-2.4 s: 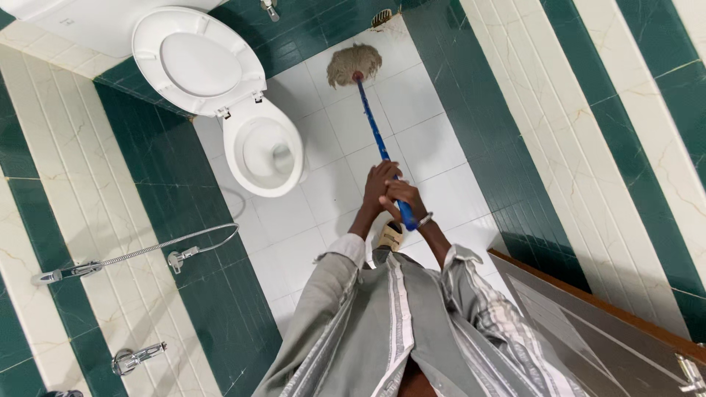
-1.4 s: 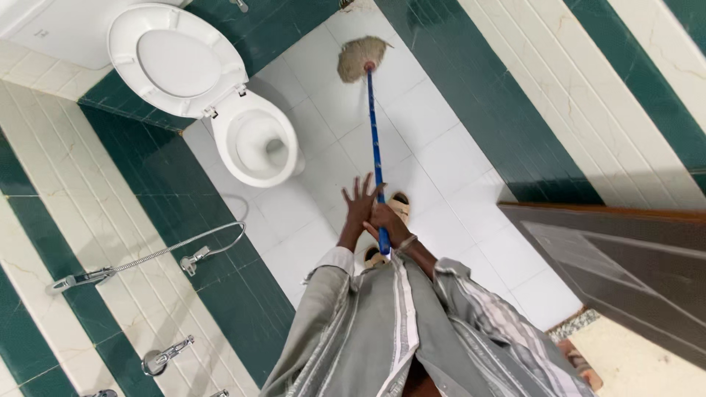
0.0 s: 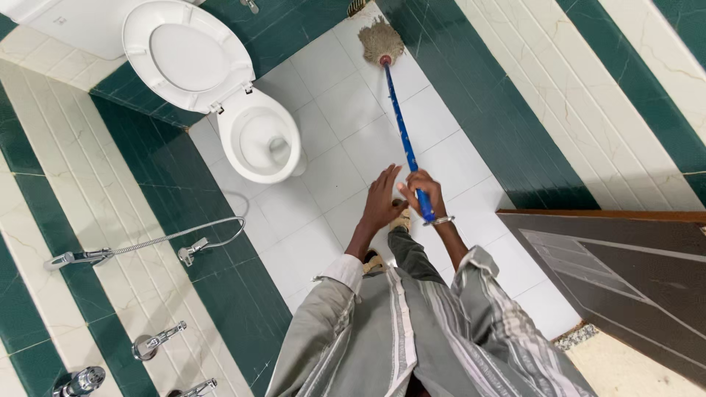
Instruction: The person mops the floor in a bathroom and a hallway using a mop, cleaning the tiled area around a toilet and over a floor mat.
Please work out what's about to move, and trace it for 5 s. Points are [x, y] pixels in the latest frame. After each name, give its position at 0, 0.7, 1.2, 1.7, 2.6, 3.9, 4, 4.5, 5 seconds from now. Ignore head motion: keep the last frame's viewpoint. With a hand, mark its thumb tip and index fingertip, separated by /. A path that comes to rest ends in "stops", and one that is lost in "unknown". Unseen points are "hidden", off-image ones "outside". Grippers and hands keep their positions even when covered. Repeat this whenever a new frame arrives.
string mop with blue handle: [402, 127] [406, 146] [408, 79] [427, 128] [429, 176] [431, 54] [430, 45] [457, 104] [427, 51]
left hand: [408, 203]/[399, 167] [433, 189]/[427, 183] [413, 157]/[398, 127] [440, 181]/[432, 181] [445, 222]/[436, 222] [449, 139]/[425, 118] [451, 137]/[425, 118] [466, 160]/[454, 123] [453, 135]/[424, 114]
right hand: [398, 185]/[414, 195] [406, 195]/[414, 207] [399, 140]/[416, 144] [427, 169]/[442, 184] [427, 238]/[441, 250] [427, 106]/[436, 110] [425, 96]/[439, 101] [477, 148]/[487, 162] [434, 113]/[443, 114]

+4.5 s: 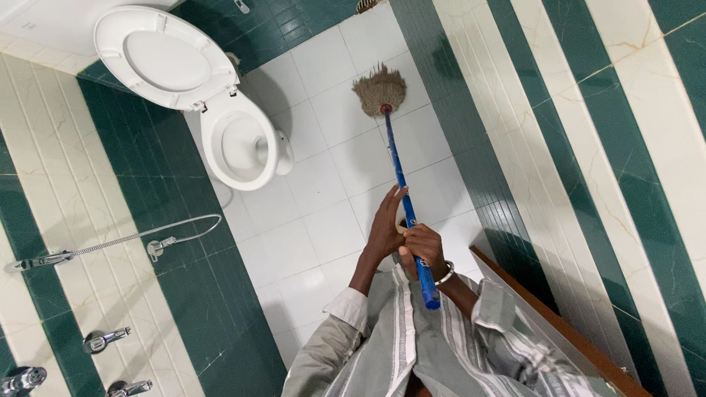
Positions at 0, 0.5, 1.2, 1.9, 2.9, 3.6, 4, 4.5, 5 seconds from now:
string mop with blue handle: [400, 179] [393, 105] [399, 175] [391, 157] [370, 158] [387, 122] [390, 177] [392, 123] [384, 171]
left hand: [409, 227]/[404, 188] [396, 204]/[373, 176] [410, 226]/[409, 191] [415, 214]/[407, 178] [402, 207]/[372, 178] [394, 187]/[376, 160] [432, 218]/[419, 197] [387, 202]/[371, 175] [420, 211]/[411, 188]
right hand: [395, 243]/[406, 255] [390, 170]/[399, 171] [394, 241]/[403, 249] [395, 223]/[408, 232] [363, 223]/[384, 234] [376, 179]/[392, 189] [383, 243]/[397, 255] [384, 187]/[394, 192] [378, 239]/[395, 250]

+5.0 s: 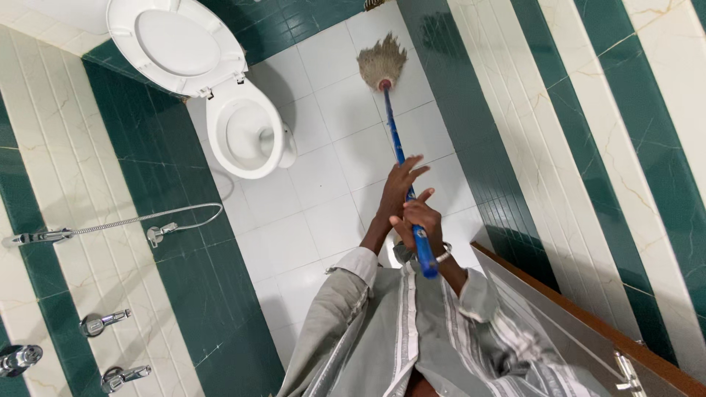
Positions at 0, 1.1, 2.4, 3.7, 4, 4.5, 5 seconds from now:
string mop with blue handle: [399, 152] [380, 218] [420, 129] [359, 287] [291, 300] [344, 273] [442, 263]
left hand: [432, 196]/[423, 172] [406, 253]/[396, 238] [417, 209]/[402, 180] [404, 293]/[395, 290] [325, 297]/[319, 299] [390, 268]/[376, 276] [466, 282]/[452, 271]
right hand: [394, 217]/[410, 230] [368, 266]/[380, 282] [416, 186]/[421, 196] [415, 331]/[415, 336] [325, 341]/[337, 338] [390, 331]/[402, 330] [421, 333]/[437, 345]

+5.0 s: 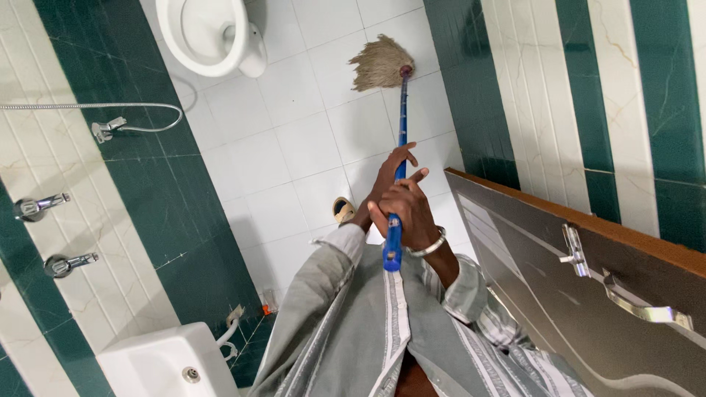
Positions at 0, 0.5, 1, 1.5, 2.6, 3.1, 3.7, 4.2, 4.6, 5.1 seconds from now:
string mop with blue handle: [403, 143] [416, 153] [332, 223] [238, 256] [407, 243] [426, 258] [417, 266] [397, 237] [399, 268] [377, 167]
left hand: [428, 171]/[416, 162] [444, 186]/[430, 178] [379, 228]/[360, 228] [284, 250]/[272, 253] [419, 268]/[412, 249] [449, 284]/[422, 273] [444, 289]/[422, 279] [410, 272]/[399, 255] [423, 287]/[401, 283] [394, 210]/[394, 201]
right hand: [371, 206]/[388, 219] [428, 222]/[443, 220] [352, 301]/[371, 281] [263, 307]/[280, 299] [362, 310]/[379, 319] [400, 348]/[428, 352] [433, 350]/[436, 345] [382, 336]/[404, 335] outside/[417, 382] [368, 245]/[387, 249]

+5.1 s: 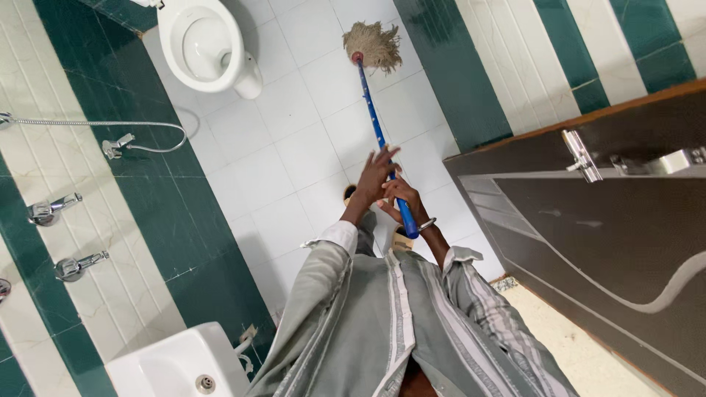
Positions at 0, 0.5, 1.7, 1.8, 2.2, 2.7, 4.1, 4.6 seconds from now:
string mop with blue handle: [377, 130] [363, 136] [351, 111] [352, 98] [345, 93] [374, 183] [375, 192] [360, 211]
left hand: [399, 177]/[398, 168] [407, 187]/[394, 189] [392, 160]/[377, 162] [394, 143]/[375, 148] [364, 153]/[355, 148] [410, 227]/[397, 229] [417, 231]/[409, 230] [388, 244]/[379, 252]
right hand: [378, 202]/[397, 205] [364, 208]/[388, 205] [357, 156]/[362, 168] [361, 138]/[363, 150] [329, 169]/[339, 173] [370, 253]/[394, 260] [402, 257]/[405, 255] [359, 308]/[385, 293]

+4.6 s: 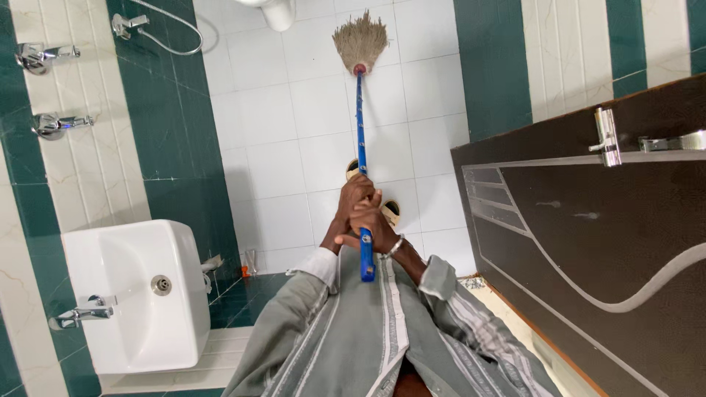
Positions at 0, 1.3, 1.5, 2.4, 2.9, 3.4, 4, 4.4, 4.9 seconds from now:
string mop with blue handle: [362, 149] [350, 213] [365, 199] [385, 189] [335, 149] [302, 172] [246, 148] [282, 183] [348, 252]
left hand: [378, 193]/[367, 199] [399, 258]/[380, 261] [412, 242]/[395, 245] [447, 220]/[431, 227] [393, 183]/[384, 182] [378, 192]/[363, 206] [293, 167]/[290, 171] [342, 196]/[335, 205] [410, 257]/[404, 266]
right hand: [336, 240]/[365, 234] [370, 326]/[379, 316] [402, 306]/[402, 295] [462, 267]/[457, 263] [393, 200]/[392, 208] [352, 232]/[365, 230] [277, 212]/[285, 198] [336, 259]/[352, 240] [397, 322]/[410, 306]

